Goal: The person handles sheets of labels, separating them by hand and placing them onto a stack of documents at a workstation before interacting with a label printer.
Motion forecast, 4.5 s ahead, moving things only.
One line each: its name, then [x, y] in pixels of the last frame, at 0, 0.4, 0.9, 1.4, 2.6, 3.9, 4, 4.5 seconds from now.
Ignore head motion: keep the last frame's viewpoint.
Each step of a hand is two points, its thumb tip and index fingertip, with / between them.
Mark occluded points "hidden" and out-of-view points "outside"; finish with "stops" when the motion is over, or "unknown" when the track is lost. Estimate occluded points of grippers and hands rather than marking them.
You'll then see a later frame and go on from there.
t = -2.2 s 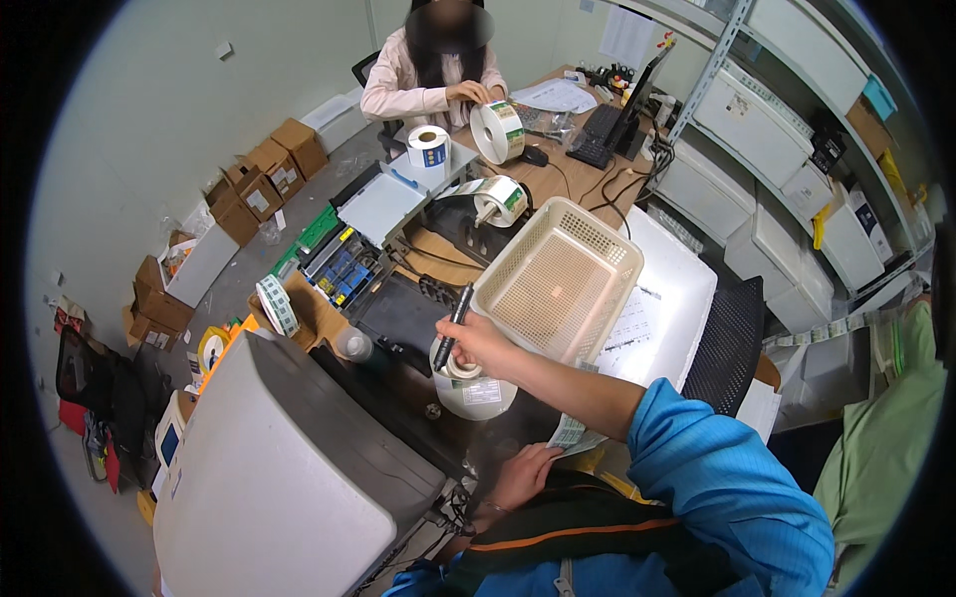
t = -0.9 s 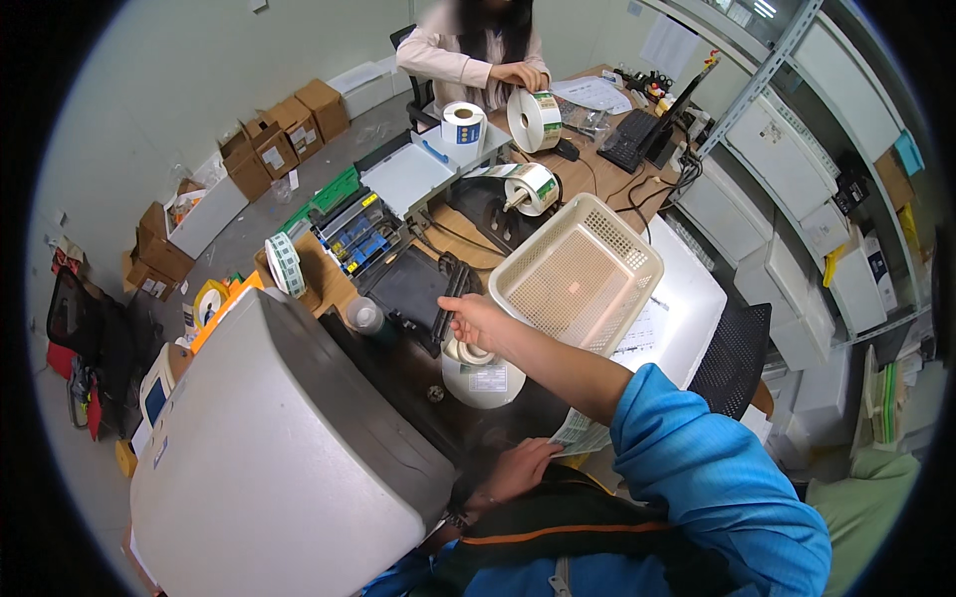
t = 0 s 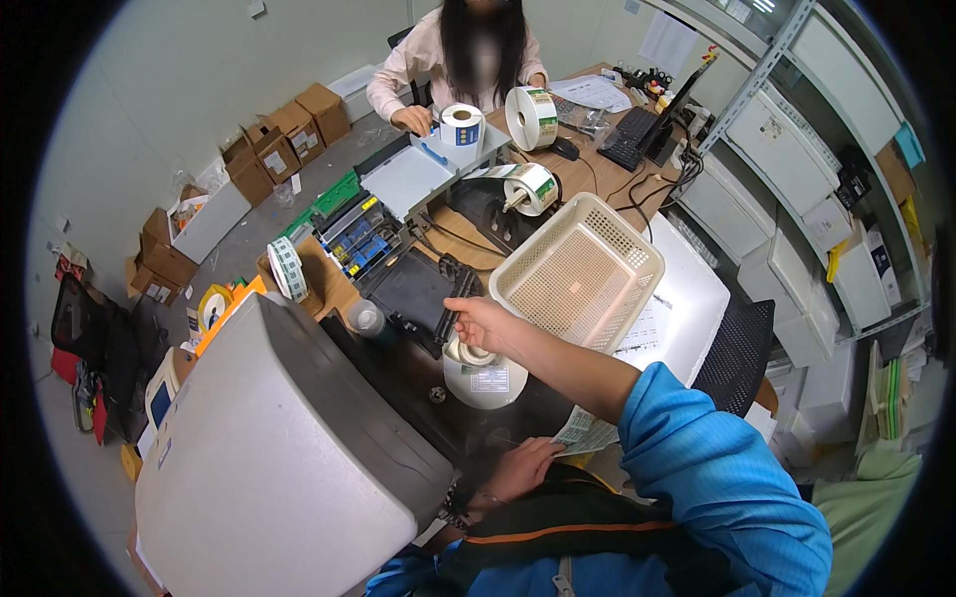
black spindle rod: [454, 307] [454, 307] [457, 308] [453, 310] [436, 291] [430, 290] [429, 290] [430, 298]
right hand: [443, 301]/[458, 307] [445, 303]/[452, 308] [444, 304]/[459, 309] [441, 306]/[455, 307] [422, 290]/[434, 292] [408, 300]/[429, 285] [408, 300]/[429, 285] [411, 311]/[439, 292]

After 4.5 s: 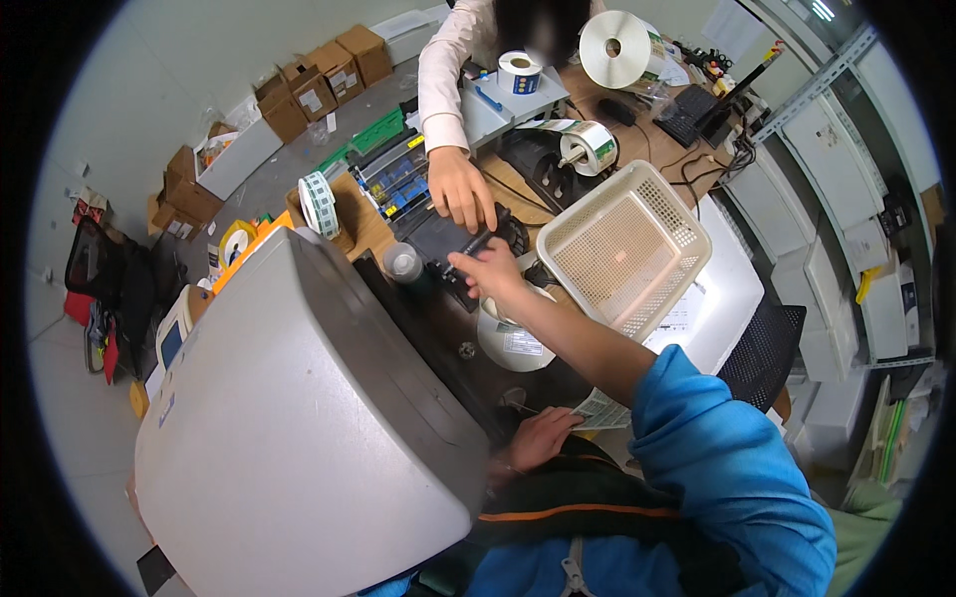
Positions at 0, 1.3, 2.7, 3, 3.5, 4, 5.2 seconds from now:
large roll of green and white labels: [618, 49] [618, 49] [478, 222] [482, 224] [472, 229] [474, 235] [497, 224]
strip of green labels: [600, 410] [590, 420] [605, 397] stops
right hand: [451, 259]/[480, 242] [453, 240]/[448, 239] [503, 199]/[499, 204] [507, 212]/[506, 196] [447, 234]/[449, 160] [483, 231]/[464, 179] [520, 261]/[535, 208]

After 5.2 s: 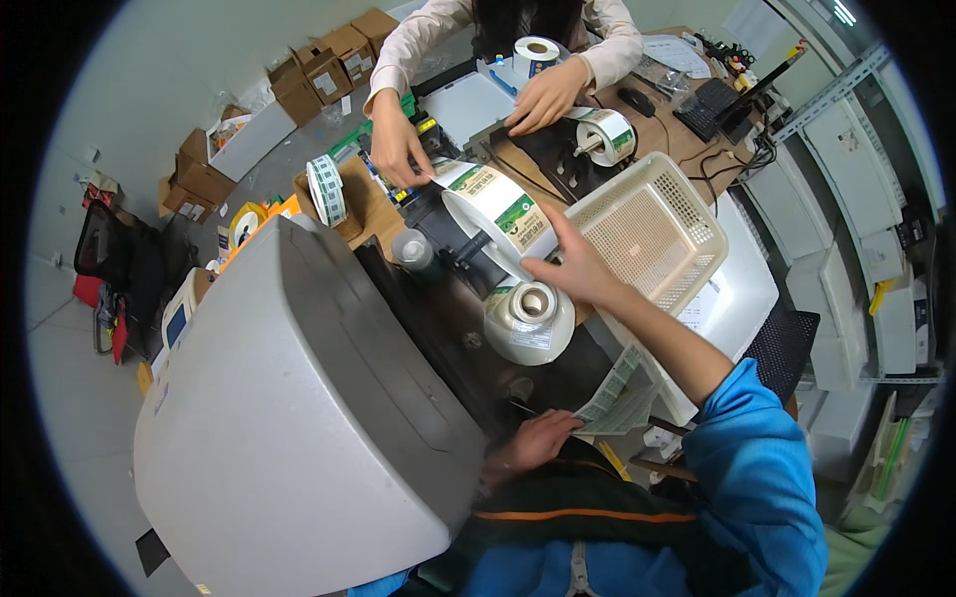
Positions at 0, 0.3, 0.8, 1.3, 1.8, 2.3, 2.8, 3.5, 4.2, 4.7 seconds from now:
right hand: [529, 253]/[547, 199] [492, 233]/[502, 182] [506, 256]/[502, 195] [487, 240]/[492, 189] [510, 259]/[512, 204] [484, 224]/[487, 176] [487, 234]/[482, 183] [524, 277]/[521, 216] [528, 268]/[518, 216] [508, 238]/[491, 200]

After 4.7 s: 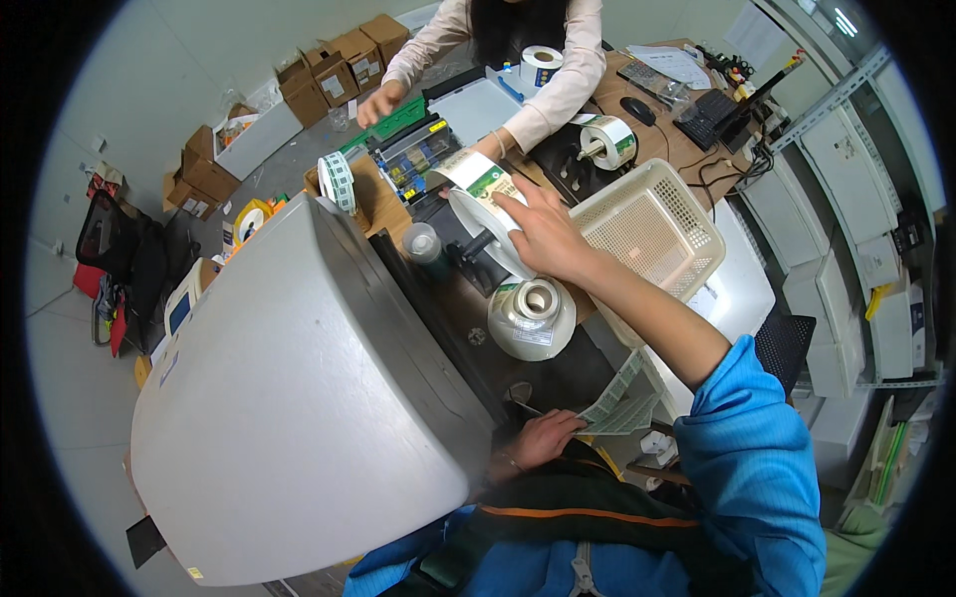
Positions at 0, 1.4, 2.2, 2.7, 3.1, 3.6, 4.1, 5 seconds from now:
large roll of green and white labels: [491, 213] [514, 231] [514, 231] [514, 231] [514, 231] [514, 231] [514, 231] [495, 218]
strip of green labels: [617, 396] [620, 445] [657, 401] [650, 395] [650, 395] [650, 394] [651, 394] [628, 395]
left hand: [571, 436]/[584, 423] [591, 457]/[605, 448] [599, 451]/[607, 440] [596, 447]/[605, 441] [596, 447]/[605, 442] [596, 441]/[602, 434] [597, 442]/[605, 434] [587, 437]/[600, 423]
right hand: [514, 234]/[499, 197] [632, 398]/[612, 385] [611, 440]/[599, 427] [601, 443]/[590, 428] [600, 443]/[589, 430] [603, 434]/[590, 423] [607, 438]/[597, 425] [510, 253]/[535, 185]

